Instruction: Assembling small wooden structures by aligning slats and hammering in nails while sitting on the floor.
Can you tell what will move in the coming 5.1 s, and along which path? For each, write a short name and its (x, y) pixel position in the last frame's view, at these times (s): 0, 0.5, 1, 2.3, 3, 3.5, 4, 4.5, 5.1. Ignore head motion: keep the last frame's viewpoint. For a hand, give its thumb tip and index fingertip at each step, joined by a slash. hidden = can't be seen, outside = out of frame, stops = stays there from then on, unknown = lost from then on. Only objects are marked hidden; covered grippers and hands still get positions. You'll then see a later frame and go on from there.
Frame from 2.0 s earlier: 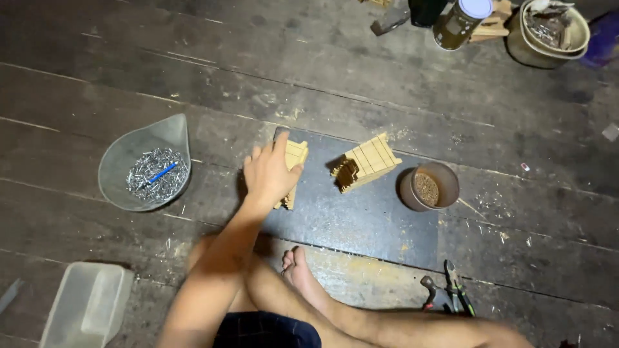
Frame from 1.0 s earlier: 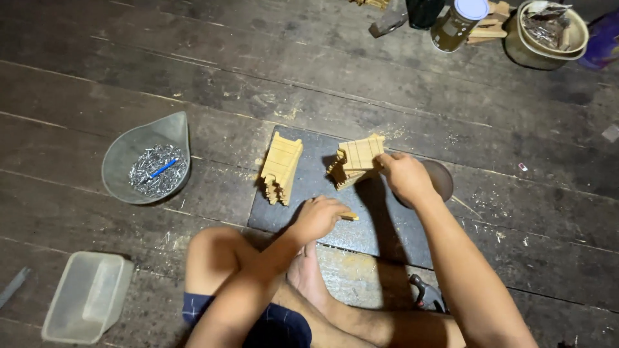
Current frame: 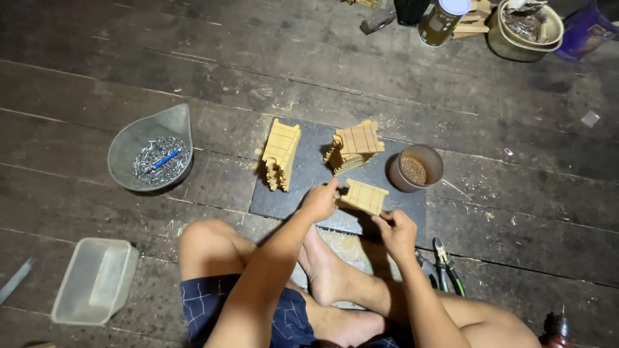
grooved tan wooden panel: (365, 196) (345, 195) stops
left hand: (334, 207)/(338, 189) (337, 217)/(337, 169) (338, 213)/(351, 185) (347, 215)/(354, 180) stops
right hand: (372, 218)/(383, 220) (357, 215)/(367, 213) (358, 213)/(366, 212) (359, 214)/(362, 212) (417, 166)/(414, 163) (416, 176)/(415, 173) (422, 166)/(418, 162) (366, 210)/(360, 199) (356, 209)/(360, 200)

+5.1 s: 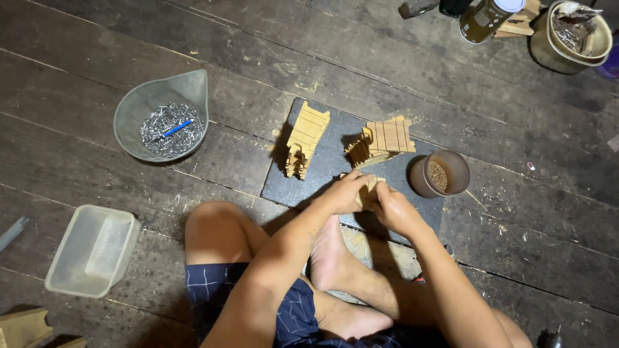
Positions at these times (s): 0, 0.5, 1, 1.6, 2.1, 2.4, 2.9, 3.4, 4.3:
claw hammer with red and black handle: hidden hidden hidden (423, 265) (427, 271) (430, 266) (402, 227) (385, 215) (393, 224)
right hand: (373, 207)/(378, 199) (365, 209)/(371, 192) (400, 247)/(420, 248) (412, 274)/(434, 279) (395, 280)/(402, 275) (432, 258)/(433, 260) (396, 242)/(407, 222) (384, 243)/(390, 225) (388, 248)/(399, 229)

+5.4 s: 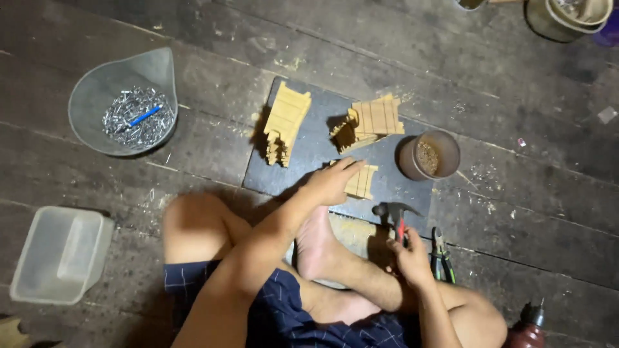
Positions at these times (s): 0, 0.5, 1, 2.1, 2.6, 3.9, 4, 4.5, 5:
claw hammer with red and black handle: (399, 228) (392, 228) (392, 228) (392, 228) (392, 228) (390, 212) (381, 211) (357, 201) (368, 211)
left hand: (342, 201)/(365, 165) (332, 191)/(352, 163) (333, 196)/(349, 165) (339, 193)/(352, 163) (337, 190)/(351, 163) (332, 196)/(346, 165) (330, 194)/(346, 164) (332, 193)/(347, 164) (337, 175)/(341, 160)
right hand: (393, 244)/(397, 233) (426, 154)/(421, 150) (426, 159)/(427, 158) (346, 186)/(354, 184) (346, 189)/(351, 186) (384, 230)/(396, 211) (376, 225)/(390, 201) (357, 224)/(363, 205) (363, 227)/(370, 211)

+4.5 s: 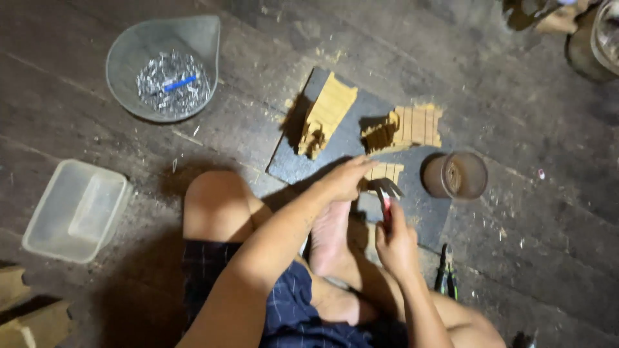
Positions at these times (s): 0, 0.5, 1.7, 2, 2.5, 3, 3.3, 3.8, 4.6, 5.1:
grooved yellow wooden panel: hidden hidden hidden (436, 243) (432, 246) (441, 252) (420, 225) hidden hidden hidden
grooved tan wooden panel: (383, 176) (383, 184) (422, 216) (434, 230) (417, 230) (422, 237) (410, 215) (392, 192) (370, 176) (370, 178)
grooved yellow wooden panel: (331, 102) (331, 102) (331, 102) (331, 102) (331, 102) (350, 95) (382, 184) (360, 192) stops
claw hammer with red and black handle: (387, 203) (398, 215) (496, 266) stops
left hand: (356, 191)/(378, 165) (371, 174)/(375, 160) (396, 232)/(413, 216) (402, 248)/(419, 237) (391, 199)/(397, 184) (357, 113)/(363, 60) (379, 181)/(382, 175) (358, 190)/(355, 185) (352, 189)/(358, 168) (355, 187)/(350, 184)
right hand: (379, 226)/(388, 208) (386, 230)/(395, 215) (426, 238)/(426, 240) (427, 235)/(424, 231) (428, 250)/(442, 242) (437, 259)/(455, 248) (413, 243)/(452, 225) (387, 212)/(414, 183) (374, 200)/(381, 193) (376, 201)/(382, 195)

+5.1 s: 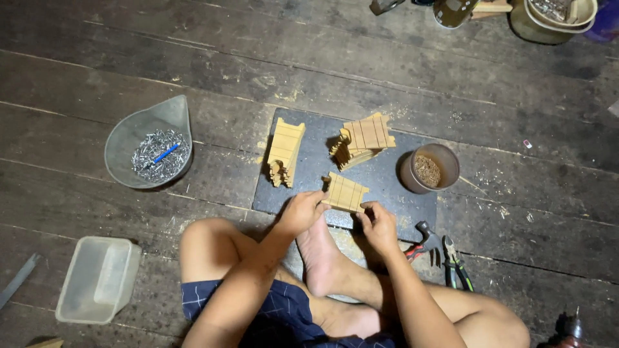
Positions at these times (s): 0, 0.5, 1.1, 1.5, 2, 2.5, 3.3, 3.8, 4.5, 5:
left hand: (331, 204)/(326, 202) (329, 205)/(329, 197) (345, 211)/(357, 181) stops
right hand: (358, 213)/(362, 206) (357, 212)/(363, 207) (357, 213)/(363, 210) (356, 213)/(363, 208) (421, 170)/(419, 167) (422, 177)/(420, 173) (421, 175)/(423, 167) (360, 207)/(358, 200) (354, 208)/(362, 198) (401, 254)/(435, 251)

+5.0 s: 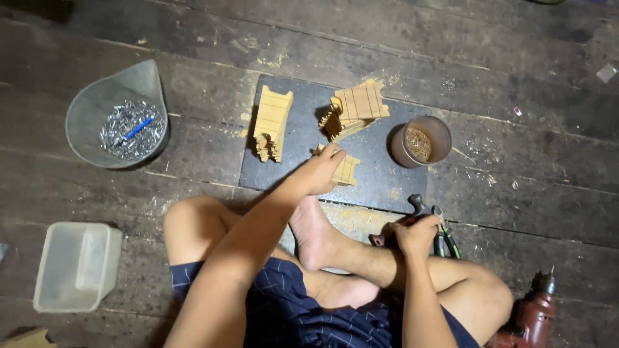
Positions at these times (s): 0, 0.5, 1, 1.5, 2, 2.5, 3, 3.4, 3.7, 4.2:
claw hammer with red and black handle: (406, 219) (405, 219) (365, 204) (365, 199) (365, 198) (369, 201) (375, 211) (393, 202) (389, 209) (389, 209)
left hand: (332, 188)/(344, 157) (333, 189)/(343, 157) (333, 188)/(343, 157) (332, 187)/(343, 157) (331, 185)/(342, 156) (331, 185)/(342, 155) (332, 186)/(341, 157) (331, 183)/(347, 154) (319, 182)/(328, 162) (317, 180)/(322, 170)
right hand: (392, 224)/(425, 221) (401, 217)/(402, 215) (357, 215)/(370, 198) (358, 215)/(368, 198) (358, 216)/(369, 196) (359, 214)/(371, 198) (360, 217)/(371, 198) (379, 212)/(389, 197) (406, 185)/(411, 177) (408, 144)/(404, 145)

